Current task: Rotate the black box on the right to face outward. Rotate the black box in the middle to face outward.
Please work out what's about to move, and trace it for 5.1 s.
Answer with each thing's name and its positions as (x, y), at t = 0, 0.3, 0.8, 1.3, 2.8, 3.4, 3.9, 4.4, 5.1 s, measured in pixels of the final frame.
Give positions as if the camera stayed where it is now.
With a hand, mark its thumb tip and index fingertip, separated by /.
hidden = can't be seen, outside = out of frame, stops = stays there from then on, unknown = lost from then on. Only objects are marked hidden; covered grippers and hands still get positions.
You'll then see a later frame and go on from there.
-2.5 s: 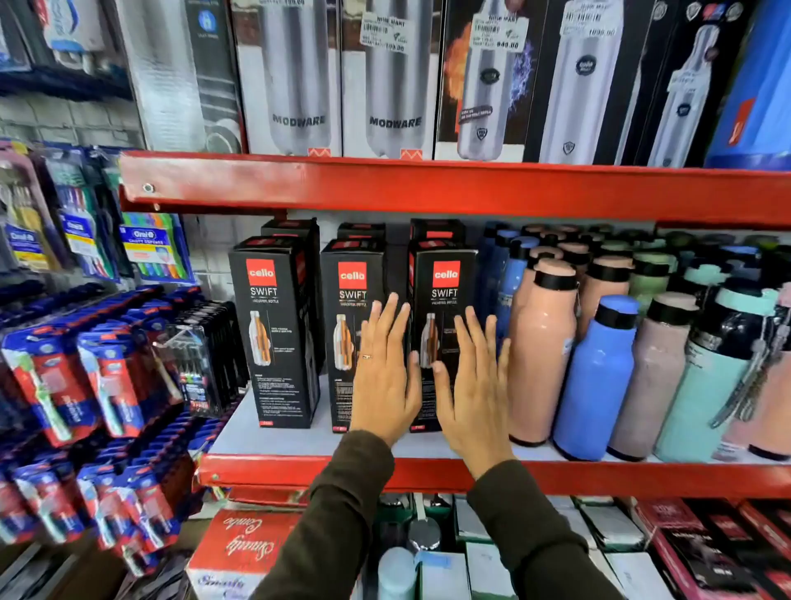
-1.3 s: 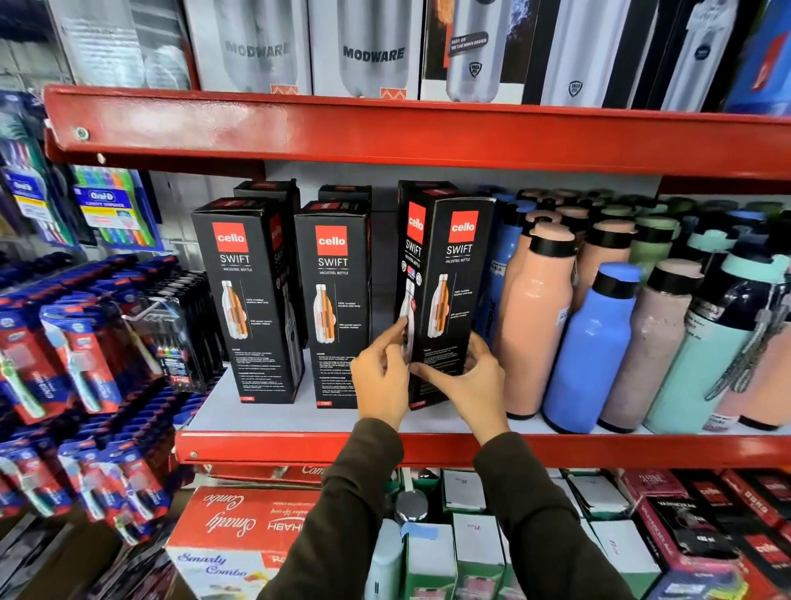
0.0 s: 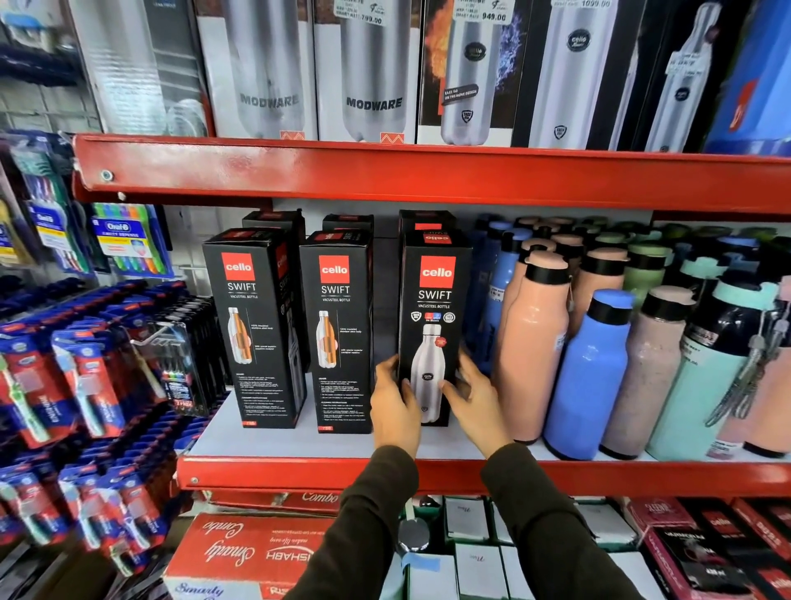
left hand: (403, 382)/(396, 361) (402, 381)/(395, 360) (405, 388)/(395, 363) (337, 381)/(322, 349) (299, 378)/(299, 353) (313, 389)/(308, 364) (316, 391)/(311, 365) (313, 389)/(309, 364) (226, 379)/(216, 353)
right hand: (442, 387)/(454, 343) (441, 387)/(452, 346) (442, 391)/(457, 359) (398, 390)/(403, 365) (329, 403)/(365, 360) (355, 394)/(368, 351) (359, 392)/(372, 354) (363, 395)/(364, 375) (279, 389)/(286, 358)

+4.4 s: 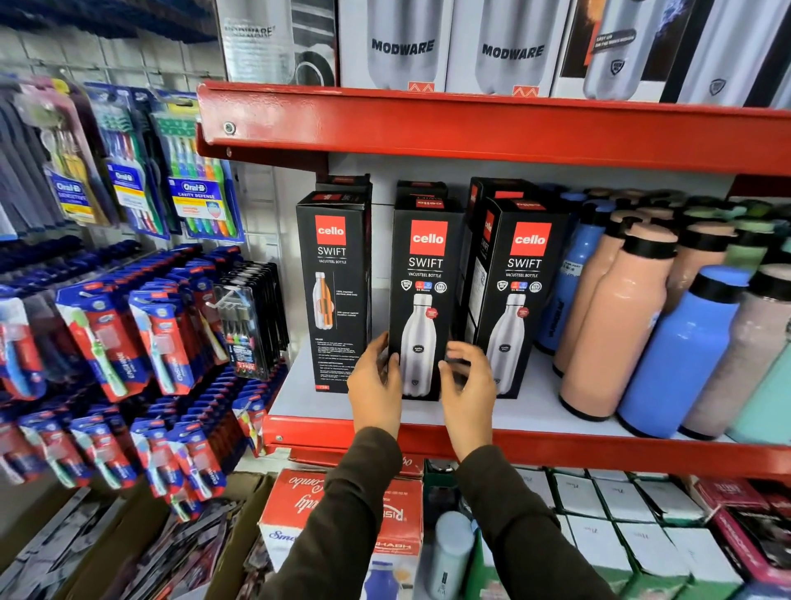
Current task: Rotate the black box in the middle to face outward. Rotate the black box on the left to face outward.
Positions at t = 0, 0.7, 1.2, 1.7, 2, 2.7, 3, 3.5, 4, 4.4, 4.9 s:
black Cello Swift bottle box: (335, 294) (335, 294) (339, 293) (340, 283) (337, 289) (332, 296) (331, 295) (327, 299) (321, 311) stops
left hand: (393, 357)/(387, 333) (309, 343)/(297, 318) (303, 344)/(310, 320) (279, 349)/(302, 323) (294, 332)/(294, 304) (309, 343)/(304, 317) (310, 343)/(304, 320) (301, 344)/(298, 323) (291, 364)/(284, 343) (291, 367)/(286, 347) (383, 370)/(383, 334)
right hand: (443, 365)/(447, 345) (366, 355)/(369, 326) (352, 362)/(358, 334) (307, 350)/(356, 319) (310, 356)/(348, 321) (343, 356)/(362, 309) (346, 354)/(362, 312) (347, 347)/(357, 327) (343, 366)/(349, 346) (345, 369)/(351, 349) (439, 353)/(458, 329)

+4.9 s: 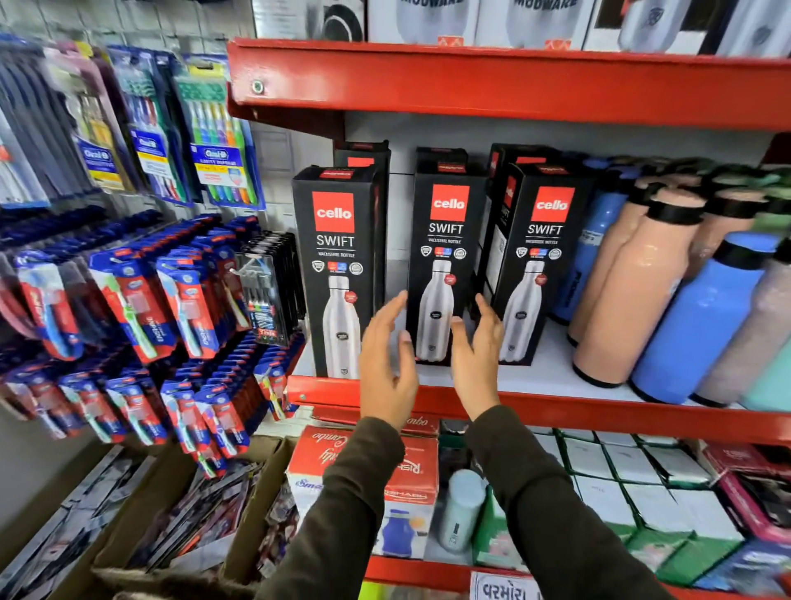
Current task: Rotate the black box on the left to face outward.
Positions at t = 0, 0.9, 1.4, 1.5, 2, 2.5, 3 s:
black Cello Swift bottle box: (530, 266) (530, 266) (530, 266) (530, 266) (530, 266) (525, 268) (536, 287)
black Cello Swift bottle box: (442, 265) (442, 276) (443, 279) (442, 281) stops
left hand: (404, 331)/(404, 297) (405, 320)/(406, 312) (406, 331)/(403, 319) (405, 333)/(399, 319) (500, 322)/(508, 291) (497, 310)/(487, 301) (501, 328)/(493, 319)
right hand: (457, 318)/(476, 295) (462, 330)/(461, 317) (467, 340)/(463, 327) (467, 340)/(464, 326) (549, 325)/(563, 306) (546, 317)/(545, 309) (560, 339)/(555, 329)

